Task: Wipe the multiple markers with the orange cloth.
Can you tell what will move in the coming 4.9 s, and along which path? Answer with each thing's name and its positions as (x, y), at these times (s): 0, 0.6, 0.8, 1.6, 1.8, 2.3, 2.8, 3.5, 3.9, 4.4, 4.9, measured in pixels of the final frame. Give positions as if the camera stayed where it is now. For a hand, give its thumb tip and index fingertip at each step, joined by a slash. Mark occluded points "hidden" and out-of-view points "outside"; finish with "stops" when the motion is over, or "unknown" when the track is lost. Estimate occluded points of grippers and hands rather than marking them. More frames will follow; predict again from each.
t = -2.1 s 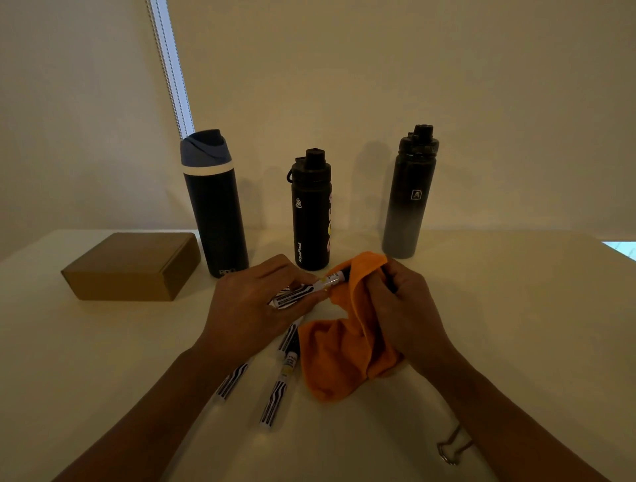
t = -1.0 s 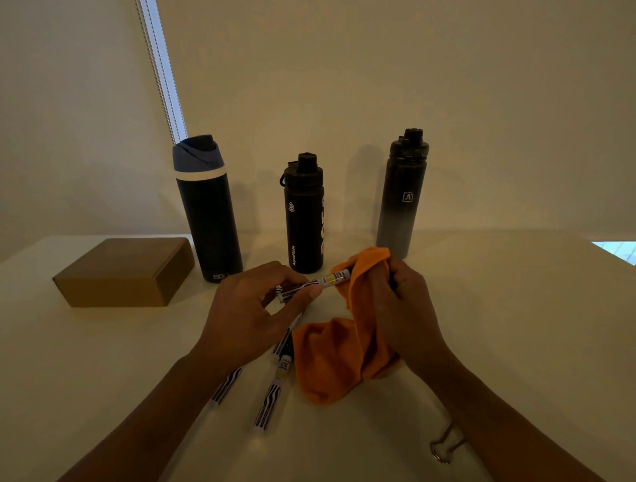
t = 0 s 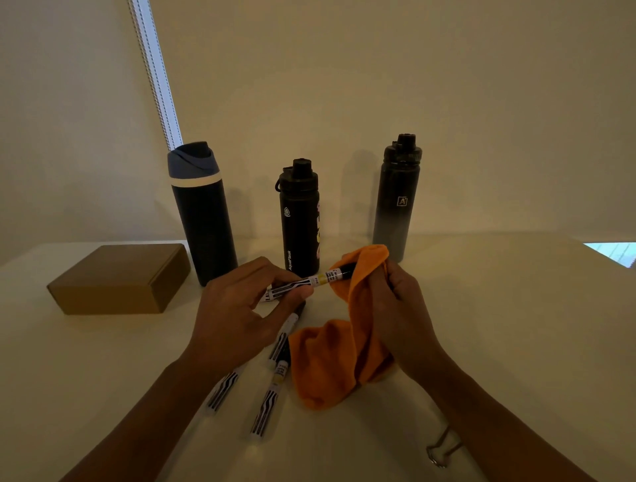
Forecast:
orange cloth: (346, 338) (346, 337) (343, 338) (342, 341) (345, 336) (348, 333) (355, 321) (352, 328) (346, 334) (323, 352) (318, 361)
striped marker with black cap: (312, 282) (315, 284) (315, 285) (316, 287) (318, 281) (322, 276) (334, 262) (343, 271) (347, 271) (321, 287) (311, 302)
left hand: (305, 291)/(301, 281) (308, 296)/(301, 283) (307, 298)/(298, 285) (308, 300)/(296, 288) (306, 297)/(294, 284) (322, 304)/(308, 286) (332, 318)/(341, 311) (315, 291)/(314, 295) (330, 301)/(315, 310) (284, 262)/(288, 255) (290, 274)/(296, 266)
right hand: (368, 266)/(354, 269) (361, 274)/(355, 273) (355, 267)/(352, 264) (355, 264)/(353, 268) (363, 276)/(361, 272) (367, 250)/(365, 246) (387, 243)/(384, 237) (381, 247)/(378, 249) (371, 258)/(358, 260) (326, 280)/(318, 305) (314, 294)/(308, 332)

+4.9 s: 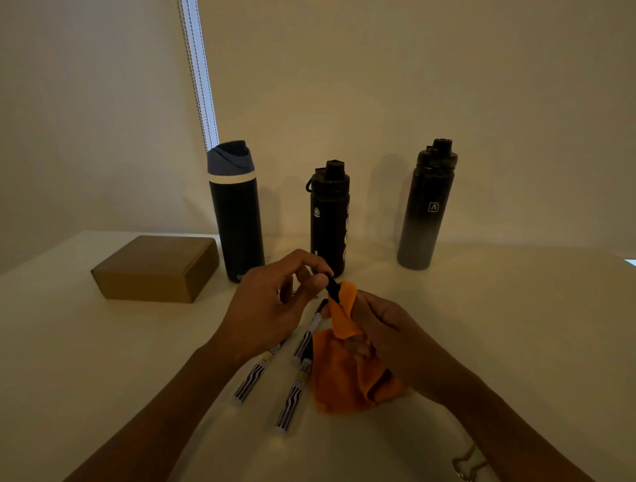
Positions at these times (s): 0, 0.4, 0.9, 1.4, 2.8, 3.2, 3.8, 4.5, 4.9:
orange cloth: (348, 362) (345, 363) (346, 361) (349, 361) (358, 360) (367, 357) (364, 360) (378, 352) (376, 345)
striped marker with black cap: (343, 303) (335, 304) (330, 310) (336, 300) (320, 290) (323, 286) (283, 280) (291, 285) (291, 285)
striped marker with black cap: (311, 330) (311, 330) (311, 330) (311, 330) (311, 330) (311, 330) (311, 330) (311, 330) (307, 311)
left hand: (323, 274)/(329, 267) (318, 272)/(316, 286) (308, 270)/(299, 305) (312, 272)/(318, 291) (288, 263)/(277, 292) (286, 271)/(286, 290) (256, 277)/(250, 280) (323, 315)/(303, 315) (316, 306)/(303, 307)
right hand: (346, 295)/(339, 332) (337, 315)/(342, 330) (343, 310)/(342, 332) (344, 308)/(352, 327) (366, 308)/(359, 315) (383, 283)/(378, 294) (372, 291)/(371, 299) (399, 261)/(399, 271) (408, 273)/(399, 269)

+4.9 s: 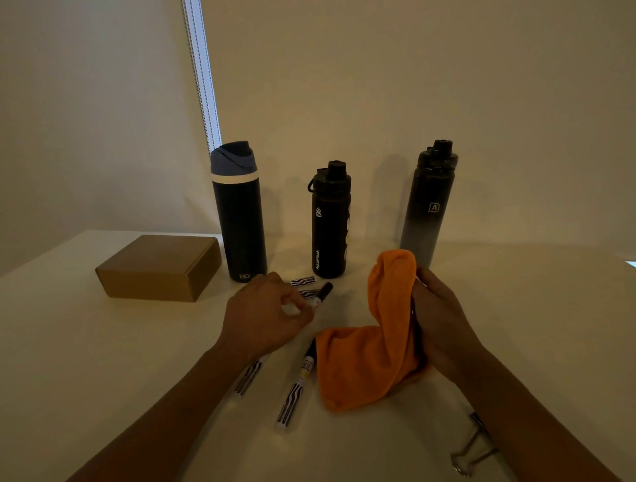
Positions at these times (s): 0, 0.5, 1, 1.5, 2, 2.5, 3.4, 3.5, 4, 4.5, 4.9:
orange cloth: (378, 343) (371, 346) (359, 349) (378, 296) (402, 306) (372, 320) (370, 326) (367, 326) (360, 325) (374, 326) (369, 321)
striped marker with black cap: (309, 309) (326, 292) (316, 287) (319, 273) (327, 272) (343, 284) (348, 286) (347, 288) (348, 288) (354, 292) (348, 288)
left hand: (317, 305)/(304, 305) (330, 292)/(322, 289) (323, 286)/(317, 284) (324, 279)/(320, 272) (327, 279)/(326, 272) (338, 286)/(340, 282) (348, 292)/(345, 284) (348, 292)/(345, 283) (347, 291)/(342, 279) (352, 301)/(346, 287) (345, 299)/(341, 282)
right hand: (409, 272)/(400, 268) (398, 268)/(396, 240) (345, 338)/(380, 334) (424, 253)/(405, 253) (451, 244)/(433, 233) (386, 283)/(384, 251) (373, 282)/(397, 263) (373, 283)/(388, 266) (375, 279)/(369, 271) (392, 280)/(381, 273) (385, 271)/(378, 268)

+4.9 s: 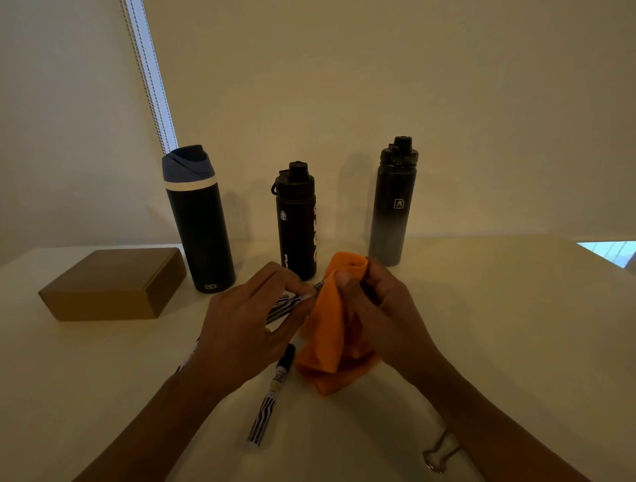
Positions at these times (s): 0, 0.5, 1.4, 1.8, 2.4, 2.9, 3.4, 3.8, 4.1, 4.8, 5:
orange cloth: (336, 326) (336, 324) (343, 323) (341, 323) (344, 322) (345, 324) (344, 326) (355, 316) (354, 314) (346, 314) (347, 308)
striped marker with black cap: (309, 295) (304, 287) (306, 280) (310, 285) (310, 285) (309, 284) (317, 294) (334, 270) (337, 263) (327, 277) (326, 261)
left hand: (310, 305)/(305, 287) (306, 298)/(300, 277) (291, 285)/(295, 280) (300, 291)/(301, 283) (301, 293)/(300, 283) (299, 295)/(297, 281) (306, 307)/(305, 290) (332, 318)/(321, 301) (327, 319)/(329, 314) (288, 278)/(292, 289) (277, 270)/(282, 290)
right hand: (349, 274)/(343, 270) (346, 274)/(340, 266) (369, 264)/(356, 271) (346, 276)/(354, 261) (365, 270)/(362, 263) (368, 265)/(356, 268) (352, 272)/(355, 266) (378, 248)/(377, 248) (385, 246)/(381, 249) (377, 253)/(368, 269) (384, 251)/(365, 266)

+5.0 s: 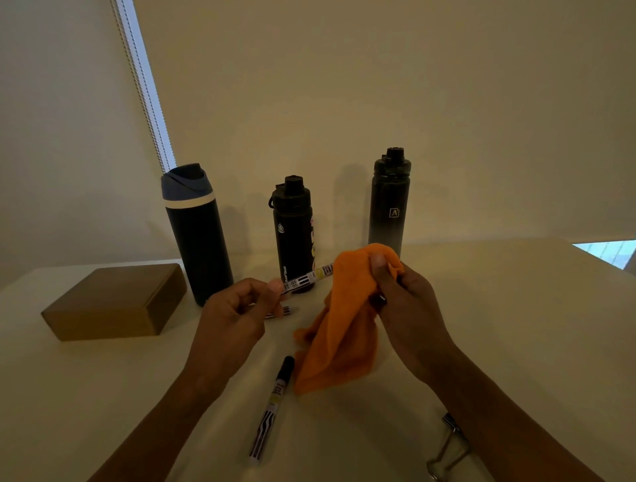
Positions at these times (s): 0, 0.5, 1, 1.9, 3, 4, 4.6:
orange cloth: (346, 318) (340, 323) (333, 341) (325, 351) (320, 362) (321, 366) (330, 360)
striped marker with black cap: (323, 272) (335, 275) (340, 286) (307, 309) (305, 321) (304, 318) (311, 310)
left hand: (275, 283)/(280, 303) (301, 298)/(302, 307) (272, 274)/(277, 281) (278, 289)/(281, 277) (282, 291)/(285, 304) (253, 290)/(255, 309) (281, 294)/(280, 298)
right hand: (379, 261)/(362, 275) (358, 271)/(348, 266) (344, 278)/(329, 287) (321, 308)/(308, 299) (300, 328)/(302, 325) (306, 334)/(311, 331) (320, 325)/(320, 295)

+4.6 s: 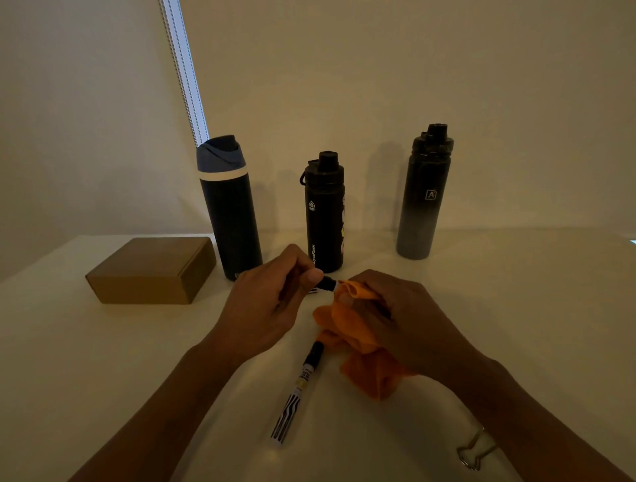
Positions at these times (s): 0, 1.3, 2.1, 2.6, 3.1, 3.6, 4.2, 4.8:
orange cloth: (360, 340) (354, 342) (362, 339) (370, 337) (372, 332) (370, 329) (378, 332) (378, 320)
striped marker with black cap: (343, 289) (335, 293) (305, 277) (285, 298) (271, 315) (286, 310) stops
striped marker with black cap: hidden hidden (221, 349) (221, 349) (221, 349) (221, 326) (317, 268) (312, 264)
left hand: (315, 270)/(313, 274) (306, 273)/(304, 294) (269, 253)/(271, 271) (253, 285)/(254, 285) (255, 310)/(227, 309) (242, 313)/(221, 316) (325, 275)/(317, 261) (307, 281)/(298, 263)
right hand: (352, 305)/(351, 275) (345, 326)/(344, 278) (359, 336)/(355, 271) (371, 315)/(372, 283) (371, 284)/(381, 275) (378, 263)/(380, 280) (381, 287)/(366, 279) (385, 262)/(384, 247)

